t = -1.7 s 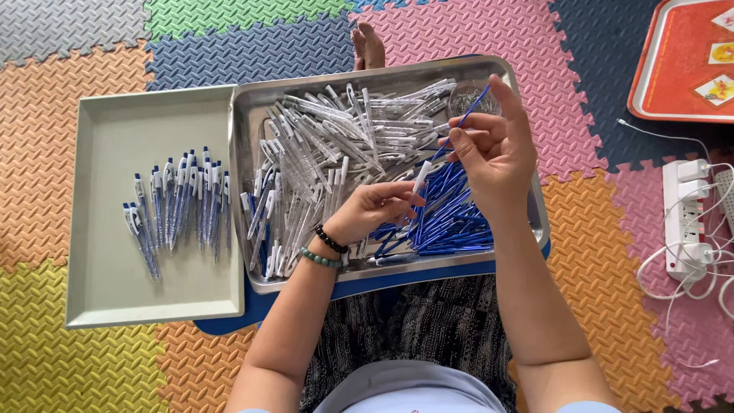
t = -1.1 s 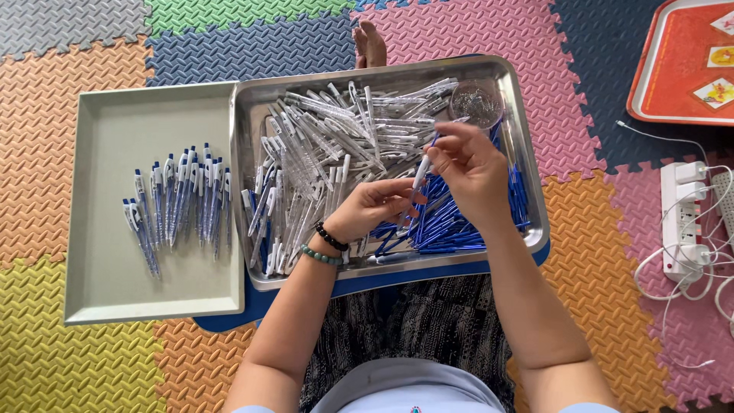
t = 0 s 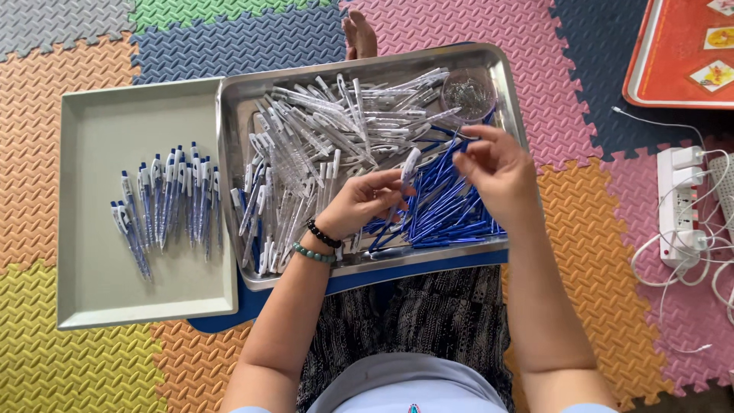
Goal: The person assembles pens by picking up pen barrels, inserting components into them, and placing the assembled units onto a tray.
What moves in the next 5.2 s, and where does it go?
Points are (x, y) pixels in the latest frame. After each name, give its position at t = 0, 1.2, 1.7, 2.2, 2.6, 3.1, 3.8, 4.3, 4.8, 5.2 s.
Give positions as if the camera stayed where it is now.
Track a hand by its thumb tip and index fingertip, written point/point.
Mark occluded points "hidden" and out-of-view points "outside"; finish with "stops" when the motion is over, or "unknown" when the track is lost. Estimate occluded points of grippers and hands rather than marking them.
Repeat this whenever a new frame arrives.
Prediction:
blue pen plunger: hidden (432, 140) (429, 143) (426, 139) (412, 137) (414, 138) (419, 141) hidden hidden hidden
right hand: (453, 159)/(462, 133) (432, 136)/(432, 118) (430, 138)/(428, 126) (425, 134)/(423, 122) (407, 136)/(404, 120) (409, 137)/(411, 122) (418, 138)/(416, 134) (424, 141)/(419, 142) (421, 138)/(424, 150) (421, 141)/(423, 150)

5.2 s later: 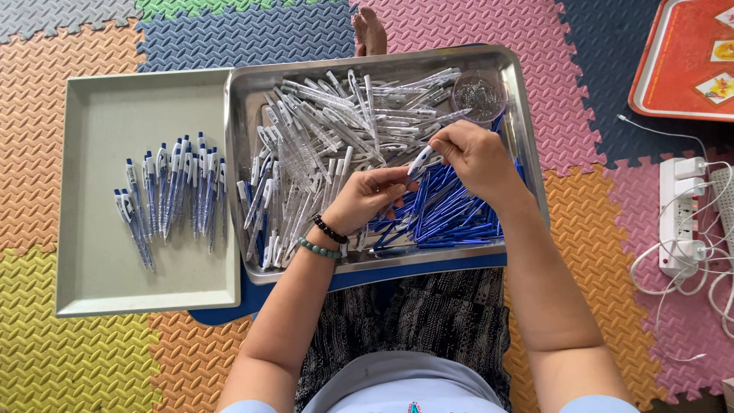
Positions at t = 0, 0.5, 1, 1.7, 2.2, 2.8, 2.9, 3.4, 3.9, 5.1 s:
clear pen barrel with white clip: (407, 178) (406, 178) (400, 187) (397, 184) (397, 183) (209, 146) (174, 160) (167, 176) stops
blue pen plunger: hidden (434, 144) (420, 149) (418, 148) (417, 147) (210, 110) (171, 121) hidden hidden hidden
left hand: (405, 190)/(412, 169) (406, 191)/(413, 169) (403, 181)/(412, 168) (400, 178)/(409, 162) (399, 178)/(410, 164) (214, 154)/(202, 127) (177, 171)/(165, 142) (335, 220)/(338, 209) (350, 230)/(344, 222) (403, 172)/(411, 153)
right hand: (432, 140)/(433, 149) (434, 138)/(427, 137) (419, 147)/(418, 138) (426, 145)/(417, 140) (427, 143)/(417, 135) (475, 149)/(475, 142) (473, 154)/(473, 150) (461, 165)/(463, 164) (485, 134)/(488, 132) (474, 114)/(481, 107)

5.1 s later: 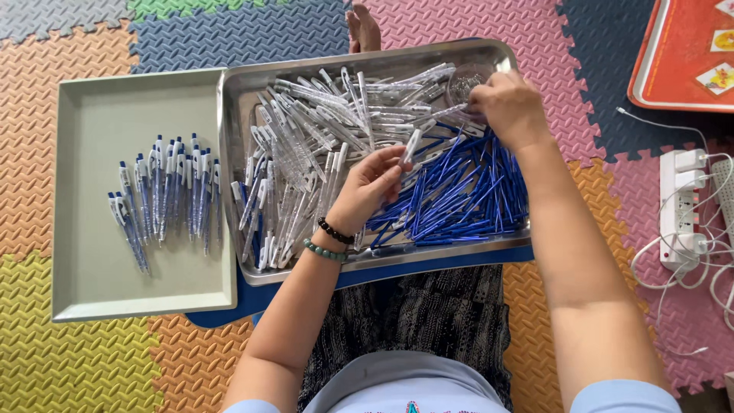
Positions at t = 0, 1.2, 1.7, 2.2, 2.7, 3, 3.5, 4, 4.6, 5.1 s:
small metal spring: hidden (470, 87) (424, 128) hidden hidden hidden hidden hidden hidden hidden
blue ink refill: hidden hidden hidden hidden hidden (440, 154) (470, 115) (429, 147) (405, 176) (398, 179)
left hand: (398, 171)/(406, 151) (398, 174)/(408, 158) (398, 171)/(407, 155) (398, 172)/(407, 155) (398, 170)/(405, 153) (399, 171)/(408, 155) (405, 184)/(417, 168) (406, 182)/(415, 166) (402, 176)/(410, 159) (392, 167)/(402, 145)
right hand: (470, 110)/(476, 103) (478, 85)/(483, 82) (422, 125)/(430, 119) (432, 132)/(434, 126) (450, 177)/(449, 172) (440, 163)/(444, 159) (491, 94)/(506, 83) (445, 122)/(449, 112) (491, 120)/(491, 116) (477, 164)/(485, 163)

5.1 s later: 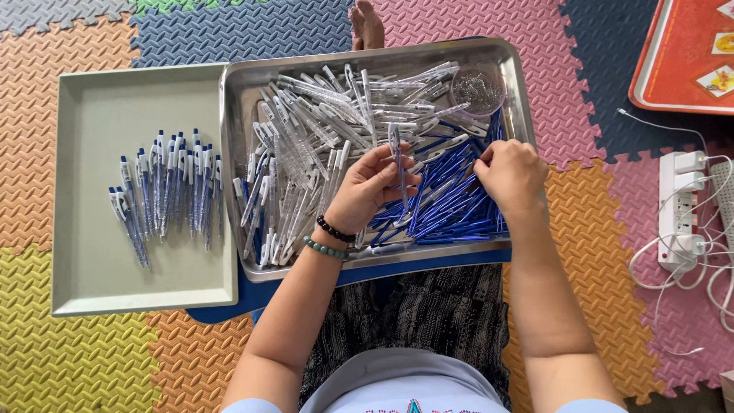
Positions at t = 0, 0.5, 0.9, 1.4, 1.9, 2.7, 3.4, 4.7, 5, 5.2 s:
clear pen barrel with white clip: (400, 169) (403, 172) (408, 181) (408, 187) (409, 184) (416, 192) (413, 174) stops
blue pen plunger: hidden hidden hidden hidden (437, 166) (450, 148) (462, 132) (440, 144) stops
left hand: (395, 165)/(405, 143) (400, 168)/(409, 150) (406, 179)/(417, 157) (408, 186)/(417, 155) (408, 188)/(419, 166) (418, 191)/(425, 182) (407, 180)/(417, 159) stops
right hand: (479, 163)/(487, 162) (472, 154)/(490, 116) (449, 176)/(445, 149) (433, 156)/(434, 150) (432, 169)/(435, 161) (443, 166)/(453, 126) (464, 130)/(474, 107) (441, 135)/(441, 131) (441, 132)/(445, 130) (437, 134)/(439, 140)

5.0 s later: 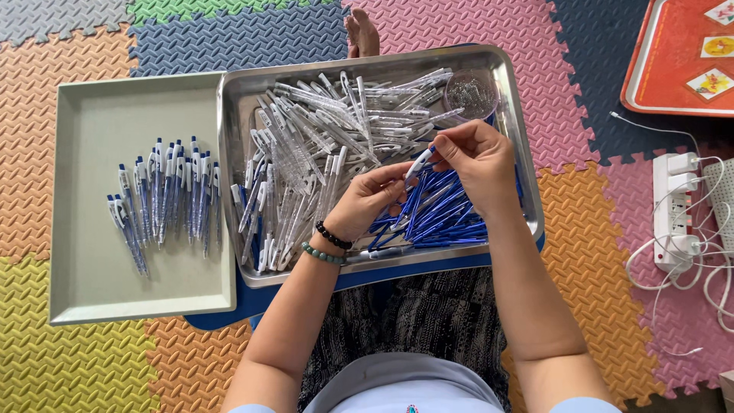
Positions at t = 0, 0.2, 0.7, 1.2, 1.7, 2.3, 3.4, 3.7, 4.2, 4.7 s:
clear pen barrel with white clip: (407, 180) (404, 178) (405, 177) (334, 166) (149, 185) (153, 193) stops
clear pen barrel with white clip: hidden hidden hidden hidden hidden hidden (398, 156) (398, 156) (417, 162) (423, 171)
left hand: (402, 185)/(410, 164) (401, 183)/(409, 163) (402, 184)/(412, 161) (333, 158)/(329, 125) (159, 195)/(155, 170) (375, 197)/(367, 184) (368, 156)/(365, 159) (368, 156)/(365, 159) (392, 172)/(381, 171) (418, 192)/(414, 174)
right hand: (435, 137)/(439, 136) (431, 140)/(434, 145) (437, 136)/(435, 133) (488, 142)/(489, 138) (474, 144)/(473, 140) (459, 137)/(461, 136) (459, 134)/(465, 127) (452, 140)/(459, 133) (462, 134)/(465, 125) (451, 140)/(450, 132)

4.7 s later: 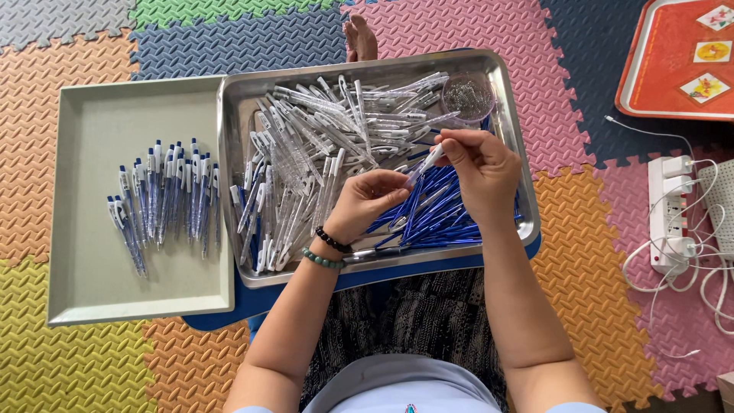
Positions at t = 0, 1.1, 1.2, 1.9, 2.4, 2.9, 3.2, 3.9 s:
clear pen barrel with white clip: (419, 172) (374, 176) (373, 178) (394, 190) (393, 187) (397, 189) (400, 195) (401, 194)
blue ink refill: hidden hidden (427, 168) (423, 156) (396, 187) (428, 154) (453, 129) (407, 182)
left hand: (414, 193)/(411, 176) (366, 160)/(376, 143) (364, 160)/(373, 145) (397, 190)/(399, 164) (394, 190)/(394, 164) (401, 192)/(404, 166) (404, 199)/(409, 175) (406, 201)/(411, 174)
right hand: (446, 141)/(445, 133) (418, 168)/(425, 163) (429, 169)/(435, 165) (421, 168)/(442, 120) (403, 220)/(397, 160) (409, 163)/(412, 158) (474, 106)/(491, 91) (419, 140)/(425, 130)

